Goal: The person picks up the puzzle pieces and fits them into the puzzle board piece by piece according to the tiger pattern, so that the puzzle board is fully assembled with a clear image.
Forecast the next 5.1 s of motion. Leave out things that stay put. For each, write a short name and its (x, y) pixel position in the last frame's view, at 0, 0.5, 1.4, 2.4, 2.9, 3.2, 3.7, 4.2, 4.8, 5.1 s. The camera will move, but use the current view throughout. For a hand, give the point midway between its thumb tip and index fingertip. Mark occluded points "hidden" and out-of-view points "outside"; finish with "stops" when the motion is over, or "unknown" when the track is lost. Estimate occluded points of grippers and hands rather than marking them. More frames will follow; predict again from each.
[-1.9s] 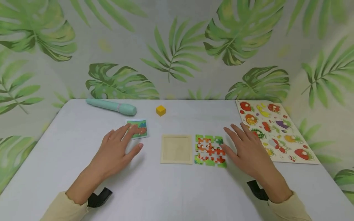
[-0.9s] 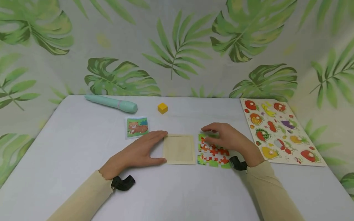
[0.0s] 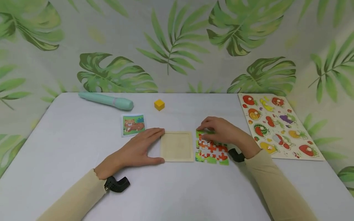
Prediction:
green and orange corner puzzle piece: (200, 134) (200, 134) (199, 134) (197, 130) (191, 130) (187, 137) (186, 139) (177, 140) (173, 139) (170, 138)
right hand: (202, 135) (201, 134) (202, 134) (200, 130) (194, 130) (190, 137) (189, 139) (180, 140) (176, 138) (173, 137)

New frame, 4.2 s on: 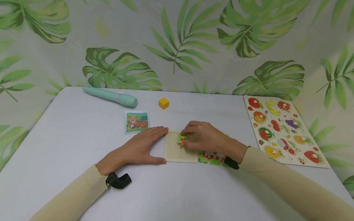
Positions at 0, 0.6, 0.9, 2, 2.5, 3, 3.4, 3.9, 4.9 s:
green and orange corner puzzle piece: (181, 140) (177, 138) (174, 137) (171, 137) (171, 137) (171, 137) stops
right hand: (184, 140) (180, 137) (177, 137) (175, 135) (174, 136) (174, 137) (175, 138) (176, 137) (202, 138)

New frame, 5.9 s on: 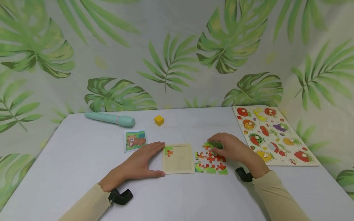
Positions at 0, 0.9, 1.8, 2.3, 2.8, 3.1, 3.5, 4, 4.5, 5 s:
green and orange edge puzzle piece: (209, 145) (208, 147) (208, 146) (206, 145) (204, 143) (201, 142) (198, 140) (197, 141) (193, 141) (189, 143)
right hand: (212, 145) (211, 147) (211, 147) (209, 145) (208, 142) (205, 141) (202, 140) (201, 142) (196, 142) (193, 144)

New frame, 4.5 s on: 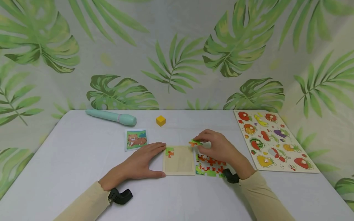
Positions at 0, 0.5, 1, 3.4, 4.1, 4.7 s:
green and orange edge puzzle piece: (195, 143) (191, 144) (186, 146) (177, 151) stops
right hand: (198, 144) (194, 145) (189, 146) (181, 152) stops

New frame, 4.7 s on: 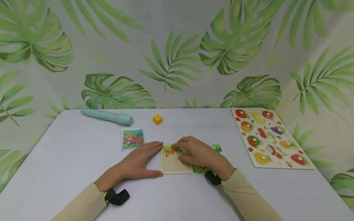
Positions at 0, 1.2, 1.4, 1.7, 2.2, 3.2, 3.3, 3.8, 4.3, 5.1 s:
right hand: (178, 151) (187, 147) (189, 147) (192, 146) (196, 146) (207, 142) (208, 141) (212, 142) (216, 144) (218, 147)

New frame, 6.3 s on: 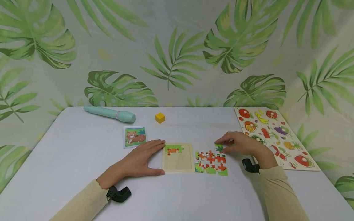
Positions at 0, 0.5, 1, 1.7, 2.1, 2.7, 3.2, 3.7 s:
green leafy corner puzzle piece: (220, 147) (220, 147) (219, 146) (217, 144) (215, 144) (212, 144) (208, 143) (204, 143)
right hand: (220, 147) (220, 147) (220, 146) (218, 144) (216, 144) (214, 144) (210, 143) (206, 143)

